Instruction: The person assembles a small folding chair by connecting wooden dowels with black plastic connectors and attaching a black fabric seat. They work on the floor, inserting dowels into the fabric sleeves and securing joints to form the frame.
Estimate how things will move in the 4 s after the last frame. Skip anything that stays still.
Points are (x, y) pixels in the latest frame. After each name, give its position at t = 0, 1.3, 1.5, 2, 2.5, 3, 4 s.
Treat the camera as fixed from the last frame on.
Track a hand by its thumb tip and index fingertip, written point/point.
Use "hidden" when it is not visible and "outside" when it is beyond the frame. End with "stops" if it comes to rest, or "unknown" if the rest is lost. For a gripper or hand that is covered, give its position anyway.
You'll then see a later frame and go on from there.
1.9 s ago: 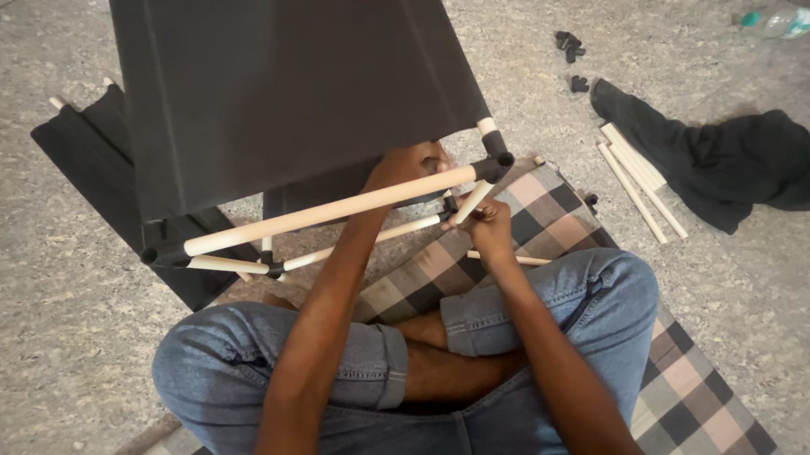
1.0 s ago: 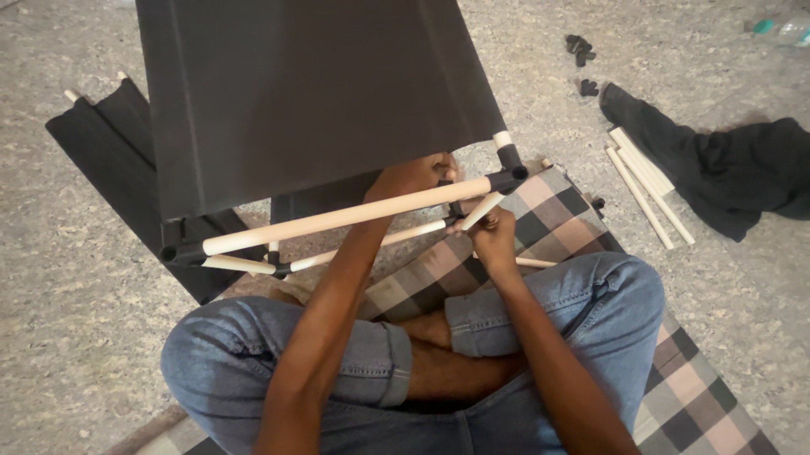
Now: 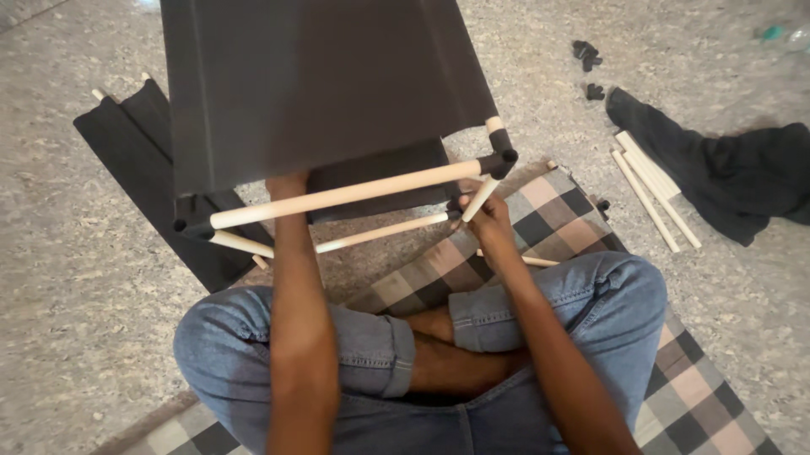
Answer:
black fabric rack with dowel frame: (335, 124) (293, 104) (299, 113) (263, 105) (292, 117) (307, 111) (308, 114)
left hand: (301, 138)/(298, 137) (441, 236)/(443, 241) (444, 250)/(446, 252) (409, 232)/(397, 214) (389, 253)/(394, 243) (348, 292)/(321, 261) (411, 271)/(381, 252)
right hand: (465, 203)/(462, 189) (445, 223)/(430, 230) (441, 220)/(430, 223) (406, 169)/(405, 160) (419, 149)/(415, 148) (417, 198)/(410, 202) (404, 230)/(405, 239)

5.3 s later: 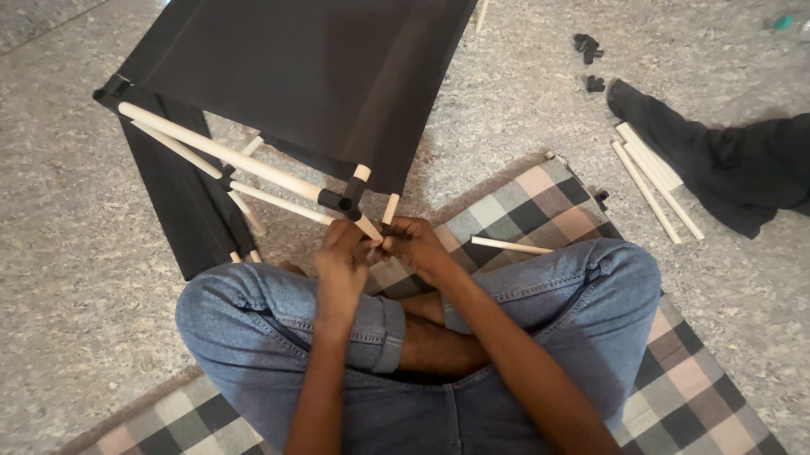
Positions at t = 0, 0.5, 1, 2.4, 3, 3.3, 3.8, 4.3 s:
black fabric rack with dowel frame: (301, 107) (315, 104) (316, 61) (301, 69) (304, 74) (306, 73) (316, 82) (346, 83)
short pale dowel: (511, 245) (511, 245) (497, 237) (430, 198) (430, 201) (430, 203) (435, 198) (437, 201)
left hand: (362, 241)/(373, 226) (375, 242)/(387, 225) (406, 195)/(413, 167) (421, 163)/(427, 150) (424, 164)/(427, 151) (422, 164)/(429, 150) (433, 171)/(435, 157) (438, 186)/(439, 168)
right hand: (382, 241)/(373, 234) (389, 239)/(382, 236) (504, 227)/(500, 208) (431, 197)/(424, 181) (431, 198)/(422, 184) (434, 198)/(425, 183) (440, 201)/(429, 186) (450, 207)/(436, 191)

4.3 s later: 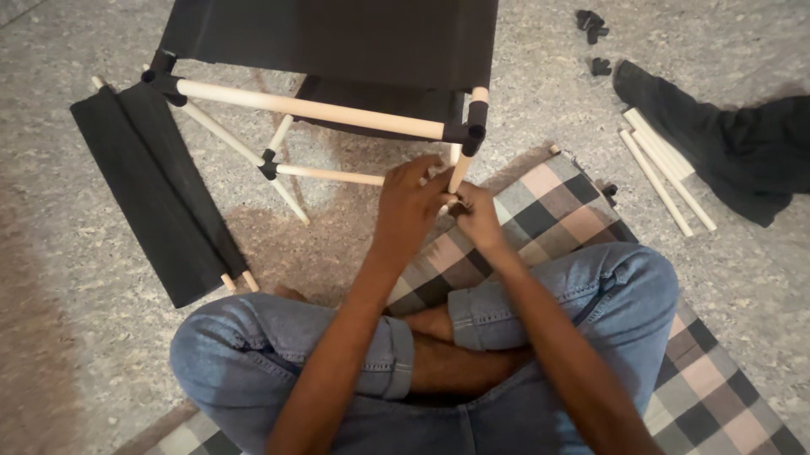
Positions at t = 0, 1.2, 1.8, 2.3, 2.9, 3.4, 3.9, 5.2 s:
black fabric rack with dowel frame: (335, 82) (363, 31) (415, 18) (398, 28) (414, 33) (425, 38) (435, 45) (411, 33)
short pale dowel: (445, 209) hidden (540, 148) (540, 131) (561, 117) (564, 129) hidden (523, 137)
left hand: (449, 197)/(449, 177) (419, 216)/(425, 187) (233, 126)/(170, 103) (200, 112)/(179, 95) (241, 180)/(219, 168) (256, 194)/(241, 172) (267, 192)/(244, 163) (238, 165)/(230, 155)
right hand: (458, 211)/(442, 195) (460, 161)/(472, 134) (578, 112)/(590, 98) (446, 93)/(436, 92) (489, 91)/(482, 91) (434, 122)/(426, 123) (316, 156)/(316, 155) (279, 153)/(278, 154)

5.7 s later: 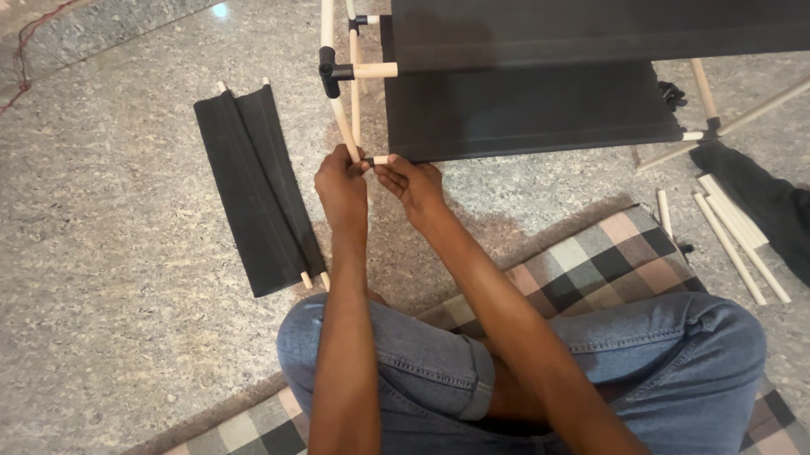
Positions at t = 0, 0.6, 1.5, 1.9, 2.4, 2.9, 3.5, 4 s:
black fabric rack with dowel frame: (538, 70) (537, 64) (536, 65) (537, 65) (526, 63) (521, 64) (517, 69) (511, 68)
short pale dowel: (667, 157) (668, 155) (668, 151) (665, 153) (654, 151) (647, 148) (649, 146) hidden
left hand: (360, 161)/(357, 154) (356, 162)/(356, 155) (365, 160)/(363, 156) (371, 161)/(364, 154) (359, 156)/(359, 150) (362, 167)/(362, 159) (371, 182)/(352, 154) (368, 183)/(353, 179)
right hand: (394, 158)/(391, 160) (392, 157)/(388, 160) (389, 155)/(384, 157) (609, 159)/(618, 159) (706, 106)/(698, 106) (690, 108)/(697, 97) (737, 91)/outside (614, 109)/(617, 38)

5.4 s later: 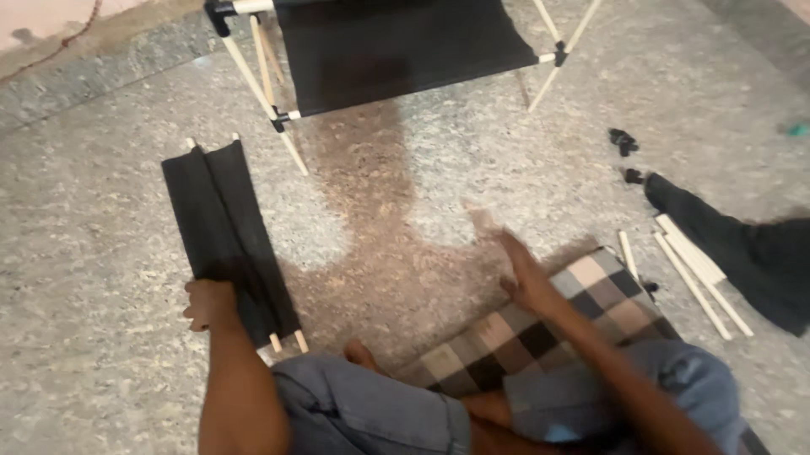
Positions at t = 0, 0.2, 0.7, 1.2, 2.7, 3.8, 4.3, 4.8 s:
black fabric panel with two dowels: (230, 240) (235, 228) (406, 264) (493, 245) (457, 228) stops
left hand: (232, 295)/(209, 301) (245, 259)/(239, 254) (432, 293)/(414, 269) (501, 284)/(454, 265) (464, 434)/(440, 421) outside outside outside
right hand: (500, 282)/(502, 239) (527, 336)/(532, 292) (569, 291)/(544, 285) (567, 316)/(569, 295) (591, 389)/(595, 375) (628, 405)/(628, 385) (732, 454)/(727, 445) outside

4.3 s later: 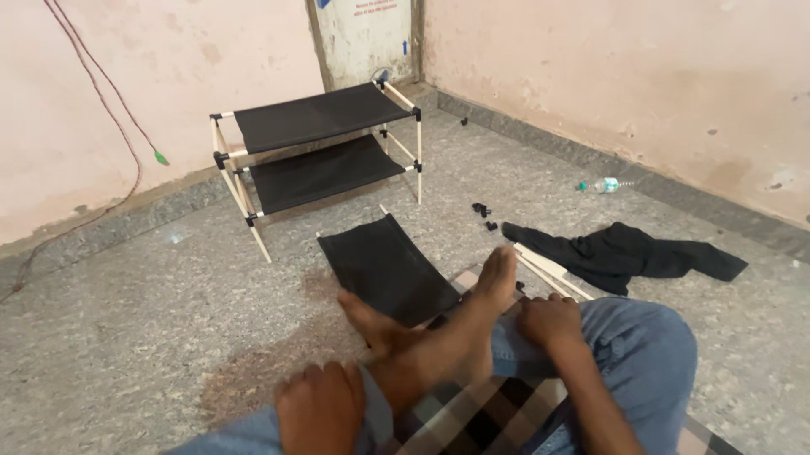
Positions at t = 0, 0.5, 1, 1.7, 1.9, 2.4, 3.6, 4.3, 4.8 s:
black fabric panel with two dowels: (383, 269) (383, 269) (383, 269) (381, 265) (380, 258) (359, 257) (359, 246) stops
black plastic connector: (520, 286) (520, 286) (520, 286) (520, 286) (520, 286) (520, 286) (435, 298) (431, 302) (430, 307)
left hand: (350, 366)/(334, 382) (408, 379)/(393, 391) (371, 303)/(362, 308) (365, 293)/(356, 290) (372, 284)/(364, 280) (380, 286)/(379, 291) (402, 284)/(402, 281) (405, 284)/(405, 282) (408, 291)/(408, 290)
right hand: (525, 316)/(531, 320) (514, 388)/(520, 388) (499, 311)/(502, 311) (436, 258)/(432, 240) (438, 248)/(436, 232) (463, 278)/(464, 276) (428, 285)/(424, 278) (424, 289)/(420, 282) (423, 294)/(419, 287)

